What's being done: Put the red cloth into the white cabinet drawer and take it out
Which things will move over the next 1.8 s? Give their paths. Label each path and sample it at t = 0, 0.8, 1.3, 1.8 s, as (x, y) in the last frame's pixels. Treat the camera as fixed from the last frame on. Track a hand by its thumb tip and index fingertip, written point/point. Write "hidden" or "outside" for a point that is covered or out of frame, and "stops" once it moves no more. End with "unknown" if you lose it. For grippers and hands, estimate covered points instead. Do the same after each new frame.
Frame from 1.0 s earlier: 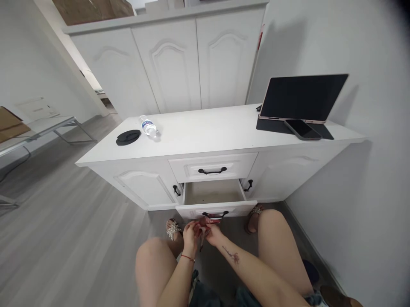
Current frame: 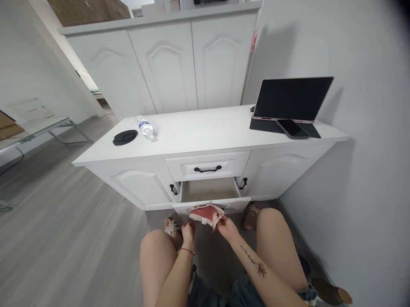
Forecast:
red patterned cloth: (206, 214) (242, 223) (237, 225) (231, 227)
white drawer with black handle: (211, 205) (211, 206) (210, 198) (209, 191)
left hand: (192, 223)/(189, 222) (211, 213)/(207, 214) (210, 205)/(206, 205) (209, 196)/(205, 196)
right hand: (217, 215)/(216, 206) (247, 224)/(250, 221) unknown

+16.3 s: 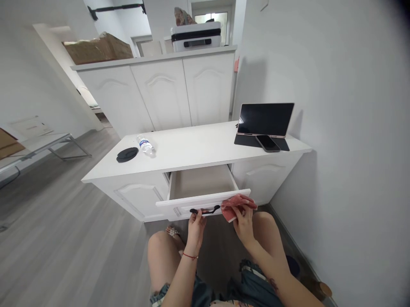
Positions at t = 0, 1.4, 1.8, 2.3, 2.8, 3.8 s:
red patterned cloth: (237, 206) (175, 213) (202, 209) (237, 207) (237, 216) (215, 231)
white drawer with black handle: (204, 204) (206, 203) (206, 203) (204, 203) (203, 201) (200, 182)
left hand: (202, 209)/(199, 214) (171, 239)/(168, 243) (180, 231)/(177, 234) (201, 211)/(197, 214) (202, 207)/(195, 212) (200, 186)/(194, 190)
right hand: (235, 215)/(230, 205) (187, 215)/(186, 207) (208, 215)/(202, 205) (242, 211)/(235, 204) (243, 223)/(240, 214) (219, 230)/(223, 229)

